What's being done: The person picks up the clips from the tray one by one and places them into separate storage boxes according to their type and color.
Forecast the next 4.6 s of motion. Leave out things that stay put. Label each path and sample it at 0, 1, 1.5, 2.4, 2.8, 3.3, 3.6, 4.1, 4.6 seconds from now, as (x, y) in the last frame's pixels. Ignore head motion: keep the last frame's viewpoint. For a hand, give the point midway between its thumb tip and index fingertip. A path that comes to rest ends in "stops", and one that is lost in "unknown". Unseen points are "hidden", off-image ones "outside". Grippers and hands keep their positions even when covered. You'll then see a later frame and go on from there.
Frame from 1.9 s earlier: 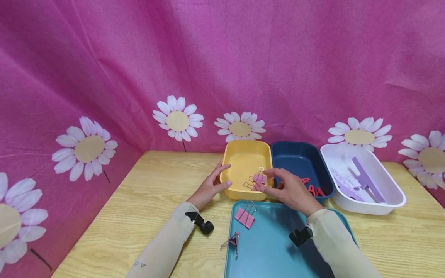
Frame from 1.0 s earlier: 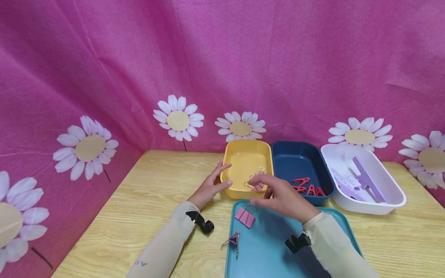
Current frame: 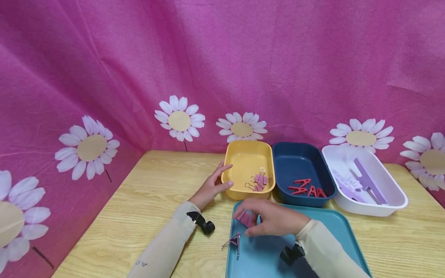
right hand: (241, 223) (236, 238) (235, 240) (235, 240) (235, 238) (236, 236) stops

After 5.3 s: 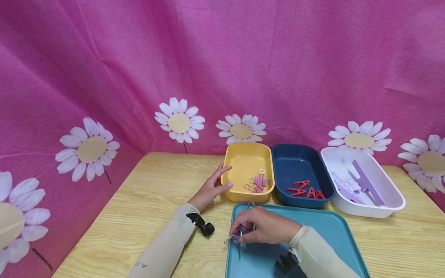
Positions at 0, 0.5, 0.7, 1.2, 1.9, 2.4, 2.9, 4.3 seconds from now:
small pink binder clip: (238, 235) (238, 235) (238, 233) (240, 228) (243, 219) (246, 212) (248, 204) (259, 187)
right hand: (235, 234) (236, 234) (236, 233) (238, 227) (241, 218) (245, 209) (247, 203) (259, 185)

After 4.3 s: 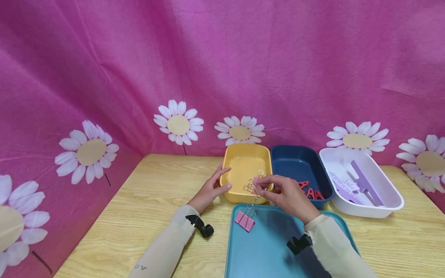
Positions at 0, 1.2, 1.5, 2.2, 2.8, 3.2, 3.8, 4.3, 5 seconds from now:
right hand: (258, 186) (262, 184) (262, 184) (263, 184) (263, 184) (262, 184) (258, 191) (256, 193) (249, 206)

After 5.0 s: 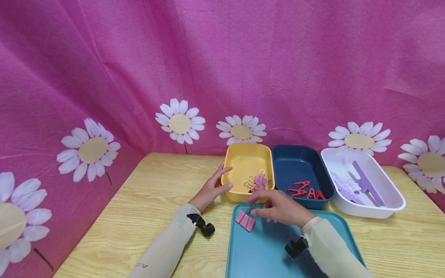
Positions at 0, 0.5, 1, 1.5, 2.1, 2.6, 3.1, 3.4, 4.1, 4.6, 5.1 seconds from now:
right hand: (250, 206) (248, 209) (246, 213) (246, 216) (245, 218) (246, 218) (246, 218) (246, 218) (246, 216) stops

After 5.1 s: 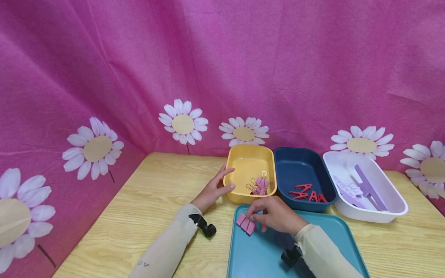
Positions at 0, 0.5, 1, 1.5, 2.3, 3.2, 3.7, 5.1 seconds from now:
large pink binder clip: (246, 224) (246, 221) (246, 216) (246, 211) stops
right hand: (250, 215) (250, 212) (250, 209) (251, 205) stops

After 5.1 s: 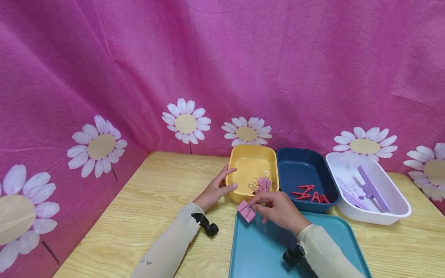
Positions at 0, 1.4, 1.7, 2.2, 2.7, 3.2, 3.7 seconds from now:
large pink binder clip: (246, 211) (252, 192) (256, 188) (260, 185) (261, 182) (259, 187) (261, 186)
right hand: (251, 204) (260, 187) (264, 183) (268, 179) (268, 180) (264, 184) (259, 190)

